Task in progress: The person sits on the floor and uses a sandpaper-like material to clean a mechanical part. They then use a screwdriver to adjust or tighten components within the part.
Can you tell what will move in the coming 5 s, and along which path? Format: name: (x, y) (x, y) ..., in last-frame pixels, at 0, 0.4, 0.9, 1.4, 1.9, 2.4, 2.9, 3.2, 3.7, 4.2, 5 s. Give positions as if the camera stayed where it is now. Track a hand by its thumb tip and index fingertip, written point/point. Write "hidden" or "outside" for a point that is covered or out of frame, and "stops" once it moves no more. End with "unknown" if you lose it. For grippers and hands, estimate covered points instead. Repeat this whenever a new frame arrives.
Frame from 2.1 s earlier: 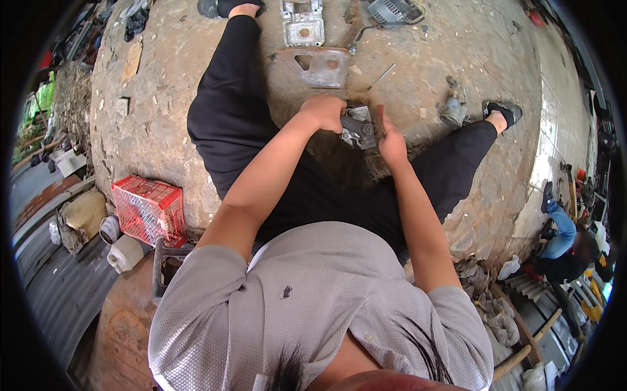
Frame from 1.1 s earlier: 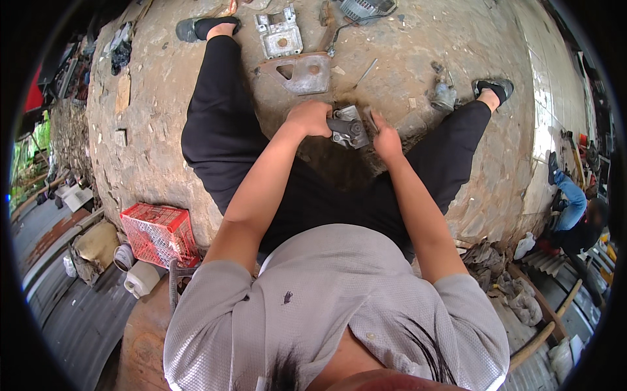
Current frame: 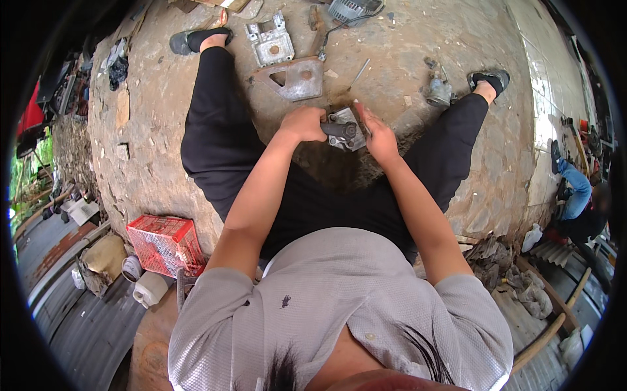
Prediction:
reddish sandpaper piece: (361, 116) (357, 125) (358, 125) (358, 121) (358, 119) (357, 119) (358, 115) (358, 119) (357, 121) (356, 117) (354, 103)
right hand: (371, 133)/(359, 111) (367, 132)/(352, 110) (367, 134)/(355, 114) (368, 136)/(353, 112) (364, 135)/(351, 110) (366, 132)/(355, 112) (367, 132)/(359, 115) (365, 133)/(353, 115) (365, 133)/(352, 113) (365, 132)/(352, 112) (366, 116)/(349, 101)

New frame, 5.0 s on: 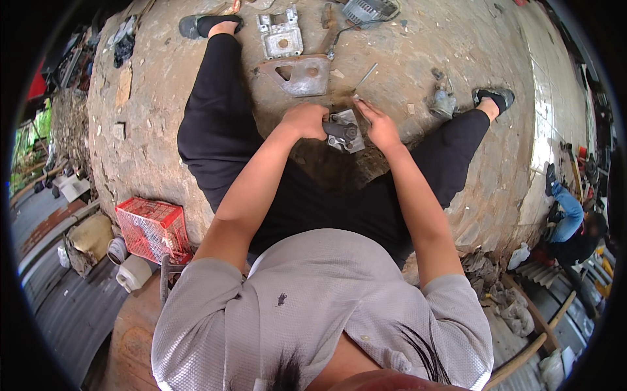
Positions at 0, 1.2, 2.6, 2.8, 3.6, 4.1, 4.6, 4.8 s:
reddish sandpaper piece: (360, 107) (358, 99) (374, 105) (382, 118) (371, 129) stops
thin metal screwdriver: (366, 76) (366, 76) (366, 76) (366, 76) (366, 75) (366, 79) (378, 123) (375, 120)
right hand: (369, 121)/(354, 104) (372, 107)/(352, 102) (382, 112)/(369, 102) (394, 115)/(390, 98) (372, 80)/(367, 81) (375, 78)/(370, 76) (368, 148)/(375, 122) (362, 132)/(367, 113)

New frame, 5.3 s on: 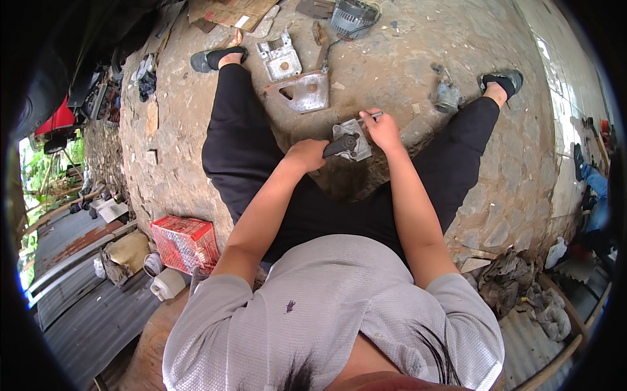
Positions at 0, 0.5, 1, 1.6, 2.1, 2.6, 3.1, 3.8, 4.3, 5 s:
left hand: (321, 160)/(326, 148) (330, 163)/(327, 159) (333, 165)/(329, 164) (328, 167)/(328, 148) (330, 166)/(327, 155) (330, 164)/(330, 161) stops
right hand: (360, 115)/(363, 118) (364, 110)/(364, 109) (364, 104)/(365, 113) (365, 106)/(368, 116) (364, 108)/(367, 117) (364, 103)/(364, 112) (371, 101)/(371, 110) (367, 101)/(369, 113) (365, 104)/(366, 113) (362, 104)/(364, 113)

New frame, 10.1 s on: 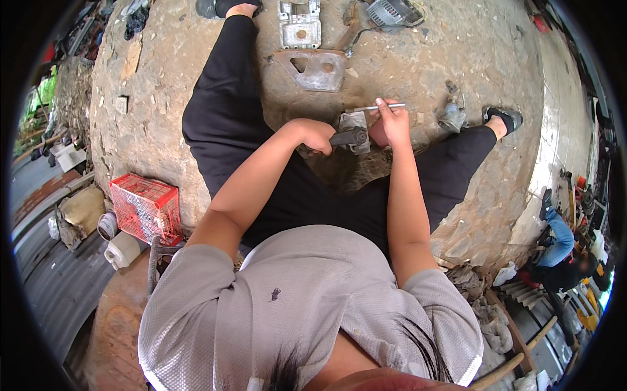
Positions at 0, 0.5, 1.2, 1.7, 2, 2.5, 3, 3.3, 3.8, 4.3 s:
right hand: (375, 101)/(373, 108) (364, 105)/(363, 110) (356, 107)/(358, 108) (359, 104)/(363, 106) (359, 103)/(361, 104) (364, 101)/(366, 104) (360, 103)/(363, 107) stops

